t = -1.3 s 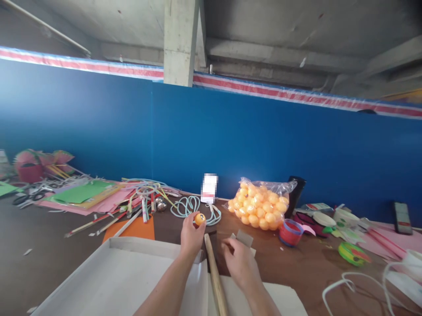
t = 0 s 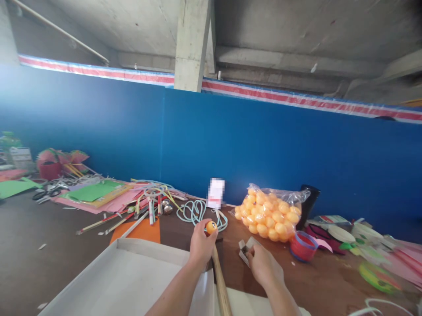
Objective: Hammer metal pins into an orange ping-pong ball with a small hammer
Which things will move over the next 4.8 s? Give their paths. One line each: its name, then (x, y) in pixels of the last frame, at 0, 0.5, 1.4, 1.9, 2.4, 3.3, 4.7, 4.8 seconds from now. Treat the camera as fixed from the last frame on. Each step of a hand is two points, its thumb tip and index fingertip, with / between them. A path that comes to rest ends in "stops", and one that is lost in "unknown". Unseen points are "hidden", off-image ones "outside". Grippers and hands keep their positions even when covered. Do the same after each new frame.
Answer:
orange ping-pong ball: (211, 227) (212, 228) (212, 229) (222, 233) (225, 236) (226, 238) (230, 244) (230, 244)
left hand: (214, 230)/(212, 221) (215, 231)/(212, 222) (215, 232)/(212, 222) (227, 237)/(223, 225) (231, 241)/(227, 228) (227, 245)/(227, 229) (229, 252)/(232, 233) (229, 252)/(233, 233)
right hand: (250, 251)/(249, 257) (248, 251)/(248, 257) (248, 248)/(247, 254) (237, 237)/(236, 238) (234, 241)/(234, 244) (233, 242)/(234, 241) (237, 244)/(237, 244) (237, 245)/(237, 244)

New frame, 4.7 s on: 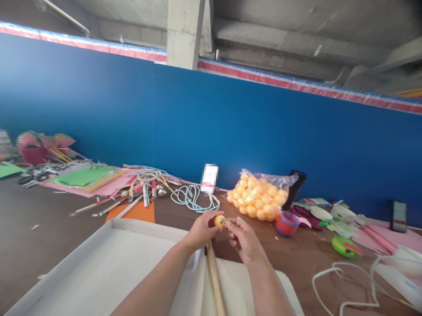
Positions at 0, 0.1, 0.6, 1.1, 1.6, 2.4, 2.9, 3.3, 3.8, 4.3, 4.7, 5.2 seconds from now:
orange ping-pong ball: (220, 222) (220, 222) (221, 223) (221, 223) (220, 223) (221, 224) (221, 225) (221, 226) (222, 227) (209, 209) (204, 206) (197, 205)
small wooden-handled hammer: (212, 267) (212, 267) (212, 267) (212, 267) (212, 267) (212, 267) (212, 267) (212, 267) (212, 267) (209, 261) (213, 254) (225, 237)
left hand: (220, 229)/(223, 213) (219, 229)/(223, 213) (222, 229)/(224, 213) (221, 230)/(224, 215) (222, 231)/(224, 215) (222, 232)/(225, 216) (223, 233)/(225, 218) (223, 233)/(225, 219) (223, 234)/(226, 219) (212, 215)/(211, 202) (207, 211)/(204, 200) (201, 207)/(197, 199)
right hand: (227, 222)/(227, 222) (227, 222)/(227, 222) (228, 222)/(227, 223) (228, 223)/(227, 223) (227, 223)/(226, 225) (228, 223)/(227, 225) (228, 223)/(228, 226) (228, 225)/(229, 227) (228, 225)/(230, 227) (213, 249)/(217, 244) (213, 247)/(213, 245) (220, 225)/(221, 215)

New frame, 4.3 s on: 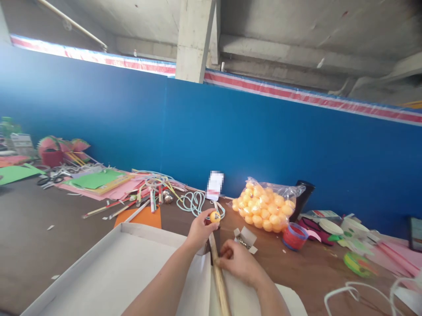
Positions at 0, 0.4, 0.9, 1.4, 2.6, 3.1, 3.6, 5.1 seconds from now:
orange ping-pong ball: (215, 217) (210, 213) (202, 212) stops
small wooden-handled hammer: (218, 270) (220, 263) (232, 246) (227, 246) (225, 245) (225, 246) (224, 246) (219, 264)
left hand: (218, 224)/(217, 210) (213, 219)/(210, 208) (207, 215)/(202, 206) stops
right hand: (219, 259)/(223, 254) (218, 257)/(219, 255) (226, 235)/(227, 224) (224, 238)/(223, 223) (223, 239)/(222, 224) (222, 238)/(221, 224) (222, 239)/(221, 225) (247, 237)/(243, 237)

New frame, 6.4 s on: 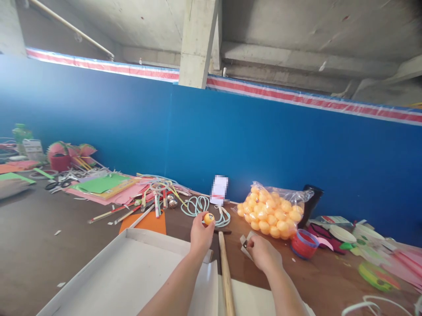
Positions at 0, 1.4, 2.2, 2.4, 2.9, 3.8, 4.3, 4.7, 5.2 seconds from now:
orange ping-pong ball: (209, 219) (211, 220) (211, 221) (212, 221) (220, 226) (228, 232) (233, 232) stops
left hand: (212, 221)/(208, 213) (214, 222)/(210, 214) (215, 222)/(211, 215) (216, 222)/(211, 215) (224, 228)/(220, 219) (235, 237)/(230, 224) (238, 240)/(234, 224) stops
right hand: (251, 245)/(250, 249) (253, 248)/(252, 252) (253, 245)/(252, 251) (253, 240)/(252, 243) (242, 238)/(241, 231) (241, 237)/(242, 235) stops

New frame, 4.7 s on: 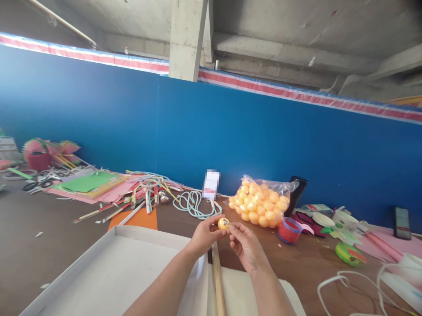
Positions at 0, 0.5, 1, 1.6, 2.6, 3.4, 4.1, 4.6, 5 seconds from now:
orange ping-pong ball: (224, 224) (224, 224) (224, 224) (224, 225) (223, 225) (223, 226) (207, 211) (200, 213) (200, 212)
small wooden-handled hammer: (217, 266) (217, 266) (217, 266) (217, 266) (217, 266) (217, 266) (216, 261) (231, 248) (226, 246)
left hand: (227, 232)/(225, 216) (228, 231)/(225, 215) (227, 231)/(224, 216) (226, 232)/(224, 216) (222, 233)/(225, 217) (223, 234)/(224, 217) (210, 215)/(205, 205) (206, 212)/(199, 207) (205, 214)/(199, 207)
right hand: (231, 226)/(230, 226) (231, 226)/(229, 226) (231, 226)/(229, 226) (230, 226)/(229, 227) (230, 226)/(231, 229) (228, 225)/(226, 224) (212, 255)/(216, 250) (224, 235)/(223, 232) (219, 235)/(217, 224)

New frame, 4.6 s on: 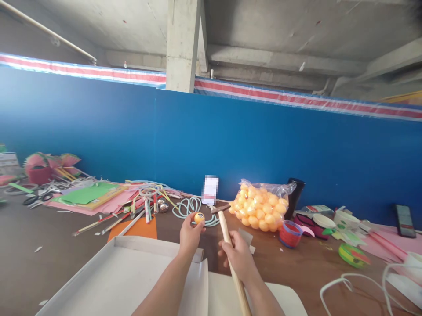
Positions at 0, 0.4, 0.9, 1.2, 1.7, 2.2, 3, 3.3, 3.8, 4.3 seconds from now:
small wooden-handled hammer: (230, 255) (225, 253) (227, 253) (226, 253) (224, 254) (227, 253) (224, 253) (228, 253) (223, 268) (219, 271)
right hand: (224, 241)/(222, 238) (219, 241)/(216, 230) (221, 239)/(219, 227) (220, 240)/(217, 229) (219, 241)/(217, 230) (220, 240)/(220, 228) (218, 241)/(217, 229) (223, 238)/(221, 229) (216, 250)/(213, 255) (220, 248)/(215, 247)

